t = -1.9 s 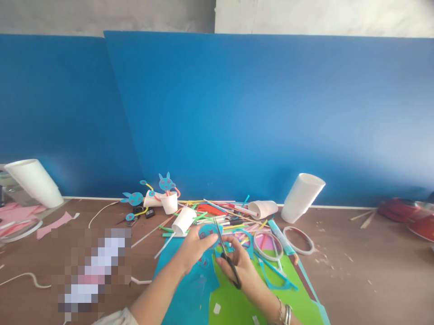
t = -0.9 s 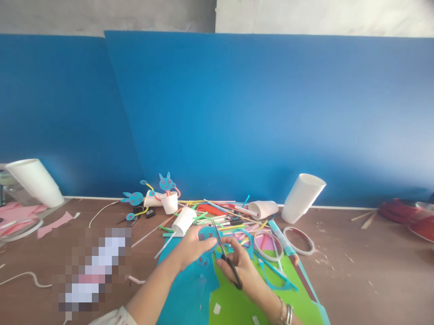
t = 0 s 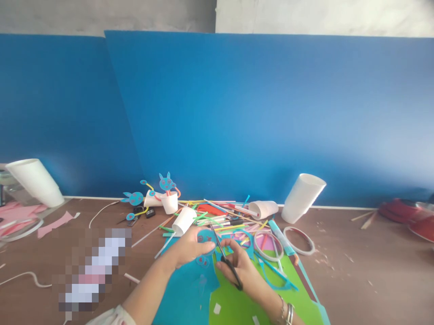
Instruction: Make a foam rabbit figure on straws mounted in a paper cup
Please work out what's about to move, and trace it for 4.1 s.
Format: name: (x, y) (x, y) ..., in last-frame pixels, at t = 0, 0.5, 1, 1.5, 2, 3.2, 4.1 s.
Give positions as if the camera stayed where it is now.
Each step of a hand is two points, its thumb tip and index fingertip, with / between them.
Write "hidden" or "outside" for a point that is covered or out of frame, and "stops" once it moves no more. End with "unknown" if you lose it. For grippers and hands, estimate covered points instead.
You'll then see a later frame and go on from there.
black-handled scissors: (227, 261) (226, 262) (225, 264) (226, 267) (240, 273) (236, 280) (236, 280)
round blue foam rabbit face: (205, 244) (203, 246) (202, 247) (200, 249) (202, 262) (222, 285) (220, 279)
left hand: (218, 247)/(221, 236) (214, 249)/(218, 237) (209, 254)/(217, 239) (203, 258)/(215, 245) (204, 276)/(209, 257) (223, 301)/(228, 299) unknown
right hand: (213, 264)/(219, 250) (213, 268)/(218, 252) (214, 272)/(217, 256) (217, 278)/(217, 262) (243, 284)/(243, 266) (216, 243)/(212, 243) (232, 234)/(222, 233)

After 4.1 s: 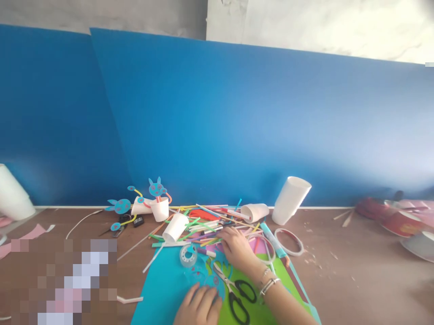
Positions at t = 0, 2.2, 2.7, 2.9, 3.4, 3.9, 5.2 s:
white marker with red end: hidden hidden (258, 235) (259, 250) (254, 255) (245, 251) (241, 254)
rabbit cup figure with red straws: (160, 209) (164, 209) (183, 223) (194, 238) (196, 241) stops
right hand: (225, 240)/(215, 239) (233, 235)/(219, 218) (240, 219)/(238, 214) (253, 230)/(238, 220) (235, 232)/(232, 237) (229, 234)/(231, 238) (226, 237)/(229, 240)

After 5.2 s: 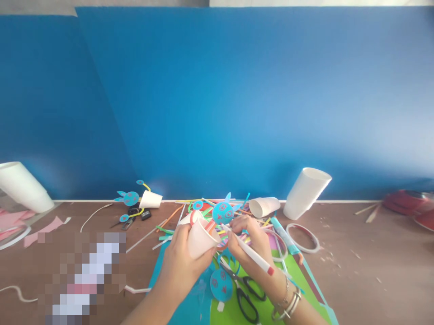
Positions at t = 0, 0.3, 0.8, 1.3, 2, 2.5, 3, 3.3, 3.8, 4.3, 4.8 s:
white marker with red end: (250, 252) (262, 245) (253, 242) (253, 241) (252, 242) (250, 244) (272, 246) (273, 246) (271, 246) (275, 246) (271, 232)
rabbit cup figure with red straws: (201, 237) (204, 239) (207, 243) (207, 244) (207, 244) (208, 244) (184, 213) (165, 193) (166, 199) stops
left hand: (211, 244)/(197, 226) (209, 248)/(199, 227) (212, 254)/(202, 235) (213, 254)/(203, 235) (215, 255)/(203, 236) (215, 254)/(204, 232) (188, 217)/(178, 210) (171, 192)/(162, 192) (175, 200)/(164, 203) (171, 202)/(165, 206) (168, 206)/(162, 211)
right hand: (232, 233)/(235, 237) (242, 226)/(244, 229) (236, 226)/(237, 229) (238, 226)/(238, 230) (237, 228)/(237, 232) (235, 229)/(236, 234) (253, 224)/(254, 231) (249, 224)/(250, 229) (250, 224)/(250, 230) (253, 222)/(251, 228) (252, 212)/(248, 216)

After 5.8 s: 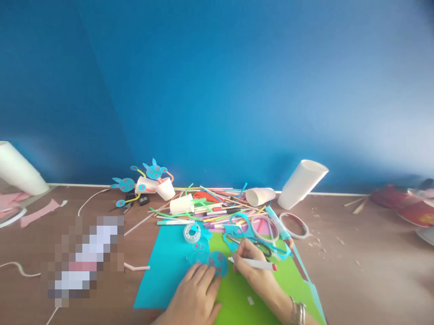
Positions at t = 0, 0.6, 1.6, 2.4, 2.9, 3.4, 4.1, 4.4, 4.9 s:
white marker with red end: (252, 264) (246, 258) (247, 260) (238, 260) (235, 264) (237, 266) (244, 260) (262, 241) (256, 220)
left hand: (223, 307)/(222, 279) (222, 304)/(223, 279) (221, 302)/(222, 283) (216, 300)/(218, 283) (214, 299)/(217, 281) (212, 299)/(216, 282) (213, 296)/(216, 286) (206, 271)/(212, 273) (200, 222)/(202, 224)
right hand: (231, 253)/(238, 259) (228, 252)/(238, 262) (231, 254)/(240, 263) (220, 254)/(231, 263) (218, 262)/(228, 268) (221, 262)/(230, 270) (226, 253)/(236, 262) (251, 228)/(258, 249) (243, 215)/(247, 223)

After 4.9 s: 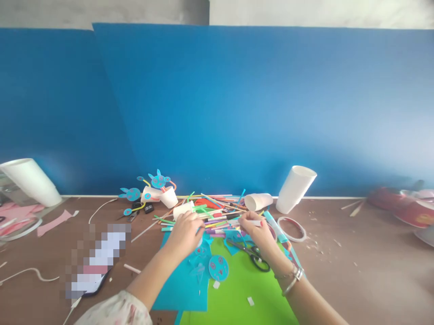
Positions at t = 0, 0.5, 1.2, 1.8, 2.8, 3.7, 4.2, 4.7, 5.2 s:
round blue foam rabbit face: (218, 268) (218, 268) (218, 268) (218, 268) (217, 267) (229, 225) (231, 203) (225, 213) (221, 217)
white marker with red end: (252, 223) (249, 220) (244, 224) (237, 228) (231, 249) stops
red marker cap: hidden hidden (216, 209) (218, 213) (209, 233) (209, 233) hidden hidden hidden
paper cup with green straws: (183, 210) (183, 210) (183, 210) (183, 210) (184, 212) (192, 213) (218, 240) (224, 258) (228, 261)
left hand: (202, 227)/(204, 229) (215, 217)/(217, 219) (217, 201)/(218, 205) (221, 210)/(218, 213) (184, 222)/(185, 202) (199, 222)/(184, 204) (227, 249)/(212, 225) (223, 229)/(227, 227) (213, 218)/(227, 220)
right hand: (240, 219)/(244, 226) (239, 215)/(241, 221) (241, 223)/(237, 227) (234, 224)/(230, 231) (223, 264)/(220, 252) (232, 224)/(232, 223) (233, 200)/(234, 203) (227, 211)/(229, 212) (224, 215)/(226, 215)

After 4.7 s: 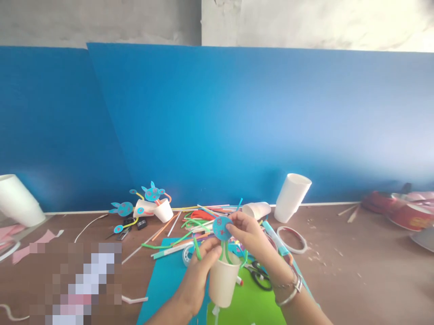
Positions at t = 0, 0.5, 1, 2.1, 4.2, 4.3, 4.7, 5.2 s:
round blue foam rabbit face: (222, 227) (218, 232) (218, 235) (205, 242) (216, 247) stops
paper cup with green straws: (223, 280) (228, 284) (228, 290) (205, 292) (220, 300) stops
thin white tape roll: (291, 239) (291, 239) (291, 239) (291, 239) (286, 220) (266, 211) (219, 221) (217, 226)
left hand: (221, 246)/(225, 242) (210, 233)/(224, 235) (221, 251)/(225, 242) (210, 251)/(208, 249) (212, 238)/(215, 235) (213, 233)/(216, 224) (213, 231)/(217, 209) (210, 225)/(211, 215)
right hand: (224, 225)/(227, 225) (222, 229)/(223, 230) (222, 230)/(217, 230) (236, 230)/(231, 234) (283, 226)/(281, 227) (265, 217)/(262, 220) (225, 228)/(227, 234) (226, 235)/(222, 243)

